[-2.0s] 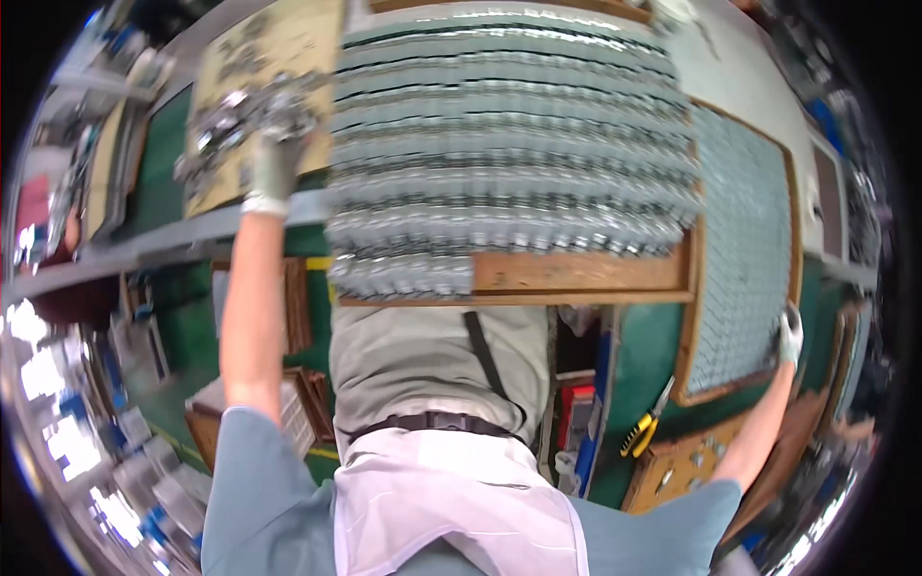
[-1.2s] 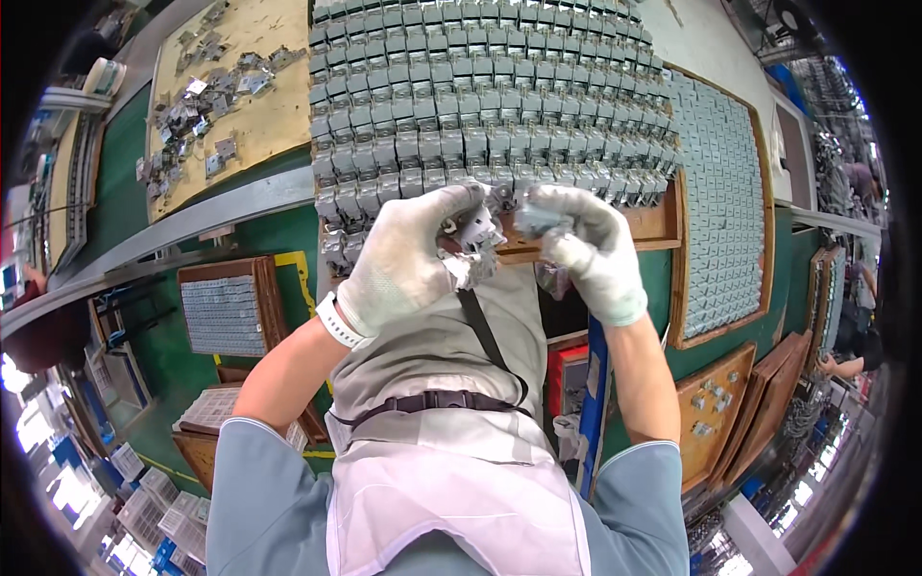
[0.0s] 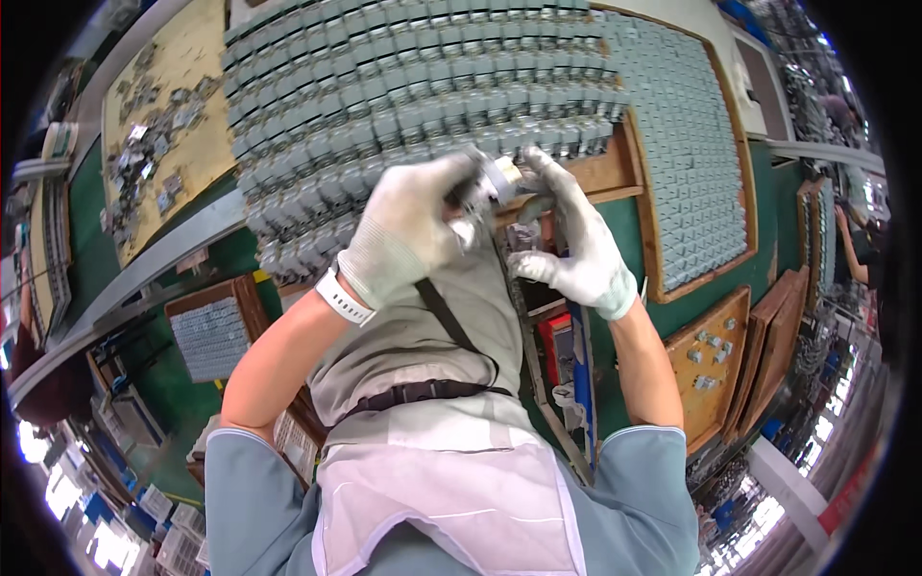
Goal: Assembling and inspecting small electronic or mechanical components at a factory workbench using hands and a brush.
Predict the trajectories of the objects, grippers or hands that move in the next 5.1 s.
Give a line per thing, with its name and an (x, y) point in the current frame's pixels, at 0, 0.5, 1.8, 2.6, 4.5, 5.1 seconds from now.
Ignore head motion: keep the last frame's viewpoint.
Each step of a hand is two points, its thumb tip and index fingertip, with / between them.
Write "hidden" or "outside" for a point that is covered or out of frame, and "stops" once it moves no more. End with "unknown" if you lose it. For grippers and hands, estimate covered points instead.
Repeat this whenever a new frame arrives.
metal bracket: (483, 187) (610, 140) hidden hidden hidden hidden
grey plastic switch block: (500, 176) (613, 132) hidden hidden hidden hidden
metal bracket: hidden hidden hidden (396, 174) (504, 165) (632, 137)
grey plastic switch block: hidden hidden hidden (487, 143) (523, 159) (635, 130)
left hand: (482, 210)/(482, 182) (510, 222)/(533, 170) (245, 142)/(248, 140) (399, 205)/(391, 168) (514, 220)/(517, 166) (438, 201)/(472, 148)
right hand: (512, 264)/(527, 161) (607, 153)/(610, 106) (492, 54)/(480, 54) (478, 172)/(470, 117) (506, 229)/(541, 150) (627, 152)/(636, 103)

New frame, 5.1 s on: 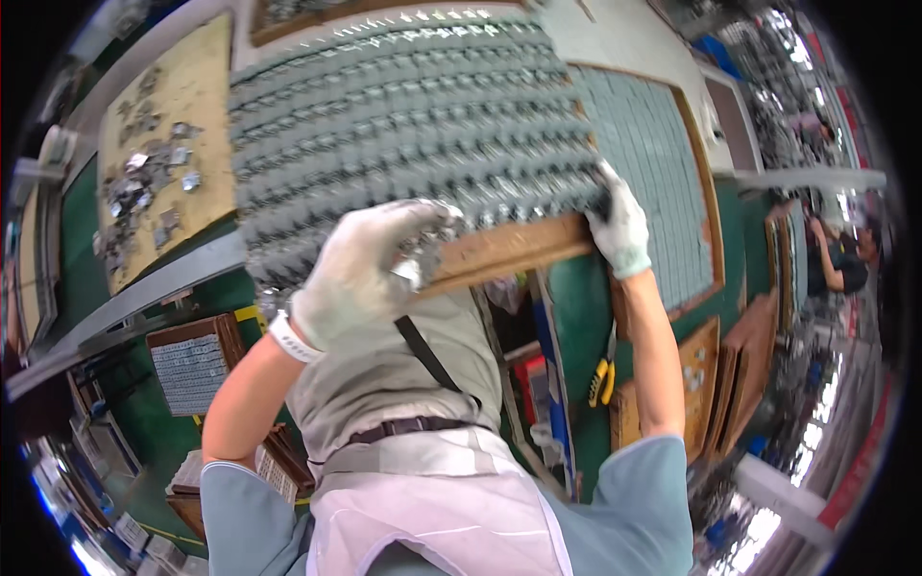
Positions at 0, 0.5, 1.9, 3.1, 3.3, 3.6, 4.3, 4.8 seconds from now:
red-handled brush: hidden outside (579, 264) (719, 228) (640, 52) outside outside outside
grey plastic switch block: hidden hidden hidden hidden hidden hidden (702, 223) (728, 214)
left hand: (424, 267)/(455, 219) (323, 276)/(316, 225) (260, 280)/(258, 244) (203, 243)/(205, 212) (192, 200)/(174, 181) (225, 195)/(226, 162) (188, 201)/(185, 167) (193, 192)/(182, 168)
right hand: (593, 207)/(601, 162) outside (660, 256)/(644, 244) (773, 252)/(763, 238) (698, 90)/(713, 69) outside (704, 210)/(706, 203) (720, 204)/(723, 197)

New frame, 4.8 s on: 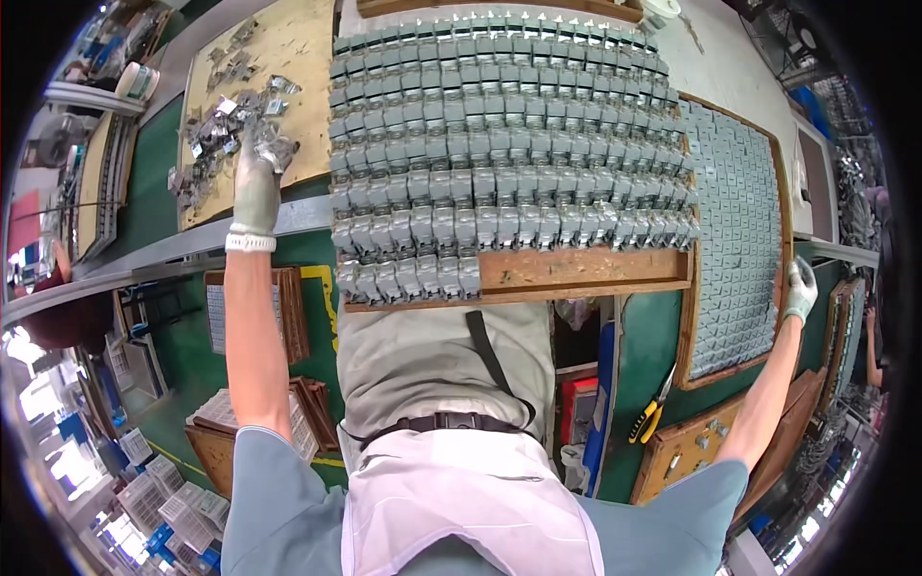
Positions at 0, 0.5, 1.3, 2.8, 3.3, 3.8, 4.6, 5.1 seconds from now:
metal bracket: (274, 147) (461, 267) (479, 304) (484, 272) (484, 272) hidden hidden hidden
grey plastic switch block: (794, 271) (503, 254) (505, 300) (486, 266) (486, 266) hidden hidden hidden
metal bracket: hidden hidden hidden hidden (280, 141) (436, 253) (464, 289) (493, 305)
grey plastic switch block: hidden hidden hidden (779, 257) (782, 270) (523, 246) (494, 283) (511, 296)
left hand: (275, 148)/(266, 123) (468, 304)/(466, 250) (460, 322)/(477, 298) (278, 137)/(267, 124) (280, 144)/(279, 130) (437, 272)/(457, 232) (452, 304)/(480, 268) (503, 326)/(508, 281)
right hand: (788, 259)/(792, 252) (499, 295)/(495, 239) (482, 334)/(509, 275) (771, 249)/(779, 237) (777, 252)/(779, 250) (549, 262)/(535, 214) (485, 313)/(494, 271) (499, 352)/(532, 271)

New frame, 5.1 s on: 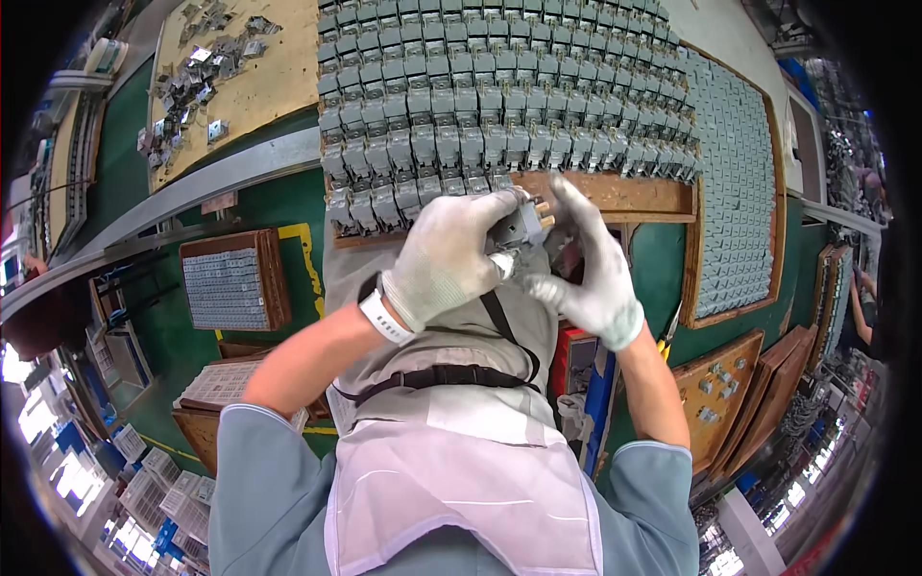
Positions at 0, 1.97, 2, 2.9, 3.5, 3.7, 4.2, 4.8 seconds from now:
metal bracket: (511, 230) (521, 193) (521, 193) hidden hidden hidden hidden hidden
grey plastic switch block: (532, 220) (521, 183) (521, 183) hidden hidden hidden hidden hidden
metal bracket: hidden (338, 106) (380, 129) (498, 221) (566, 207) (637, 254) (670, 291) (553, 210)
grey plastic switch block: hidden (755, 155) (738, 155) (529, 216) (581, 201) (654, 248) (686, 297) (556, 202)
left hand: (522, 254)/(527, 206) (349, 122)/(353, 77) (391, 159)/(394, 100) (487, 241)/(505, 206) (577, 255)/(575, 216) (630, 289)/(619, 234) (521, 235)/(554, 196) (342, 143)/(345, 107)
right hand: (519, 282)/(552, 195) (768, 164)/(766, 157) (745, 157)/(742, 146) (514, 249)/(530, 201) (560, 272)/(611, 189) (642, 254)/(682, 223) (653, 320)/(693, 265) (561, 229)/(556, 175)

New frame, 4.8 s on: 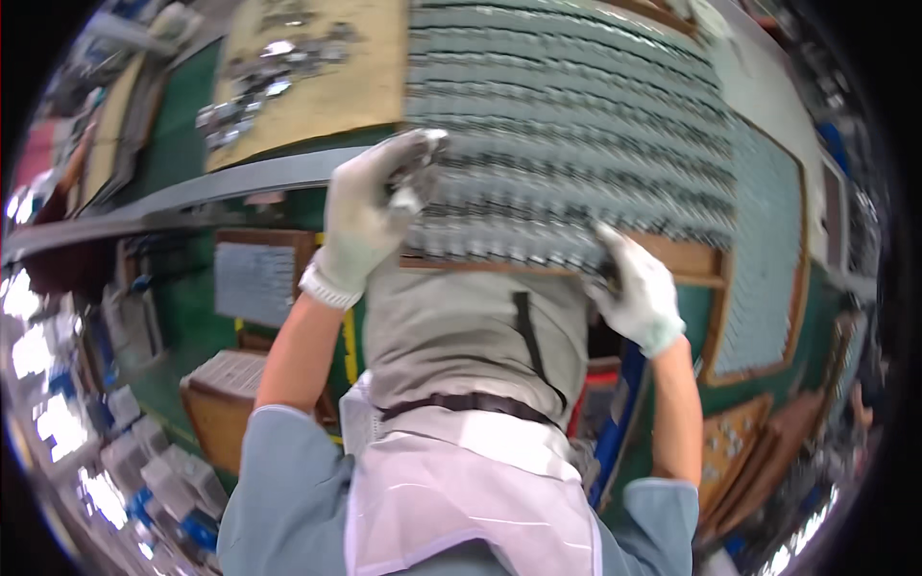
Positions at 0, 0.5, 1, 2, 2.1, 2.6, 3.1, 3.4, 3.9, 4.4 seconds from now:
metal bracket: hidden hidden (310, 94) (554, 257) (553, 262) (573, 290) (645, 269) (631, 265) (610, 250) (610, 250)
grey plastic switch block: hidden hidden (787, 264) (580, 246) (579, 253) (593, 289) (655, 261) (633, 256) (611, 241) (611, 241)
left hand: (421, 167)/(427, 134) (327, 79)/(334, 54) (311, 88)/(312, 76) (552, 280)/(560, 237) (547, 280)/(561, 240) (555, 307)/(598, 270) (610, 294)/(616, 245) (361, 72)/(359, 45) (311, 113)/(324, 77) (327, 101)/(318, 86)
right hand: (602, 278)/(605, 227) (710, 270)/(727, 232) (783, 246)/(781, 244) (575, 280)/(578, 245) (575, 284)/(578, 256) (569, 320)/(600, 278) (630, 274)/(666, 231) (622, 280)/(627, 228) (800, 268)/(808, 255) (804, 246)/(803, 243)

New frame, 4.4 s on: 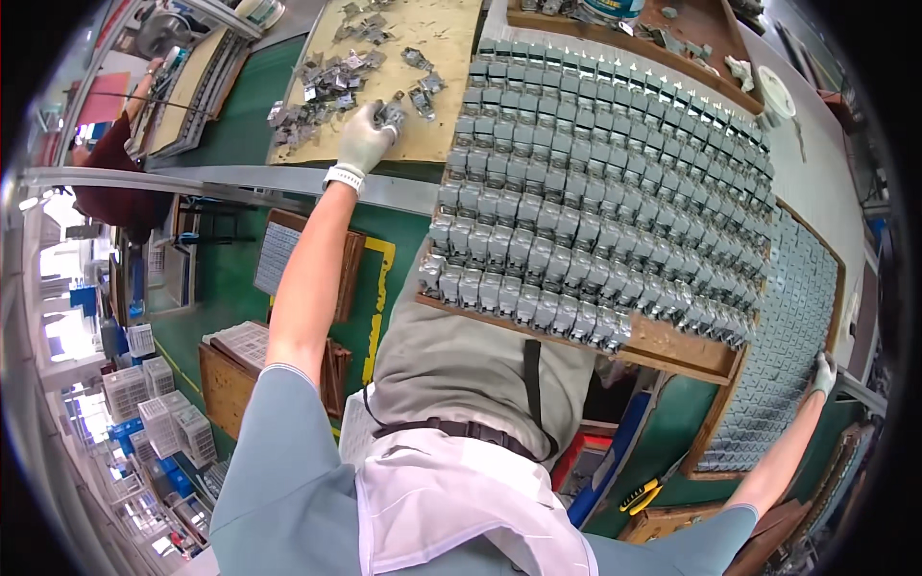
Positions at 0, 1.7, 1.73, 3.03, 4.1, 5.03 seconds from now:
metal bracket: (389, 115) (571, 345) (575, 345) hidden hidden hidden
left hand: (389, 123)/(383, 105) (561, 354)/(587, 334) (562, 355)/(586, 335) (595, 355)/(646, 323) (625, 309)/(639, 257) (641, 225)/(660, 174)
right hand: (823, 350)/(823, 346) (561, 376)/(607, 323) (561, 380)/(608, 327) (560, 384)/(572, 375) (595, 382)/(641, 345) (554, 304)/(608, 271)

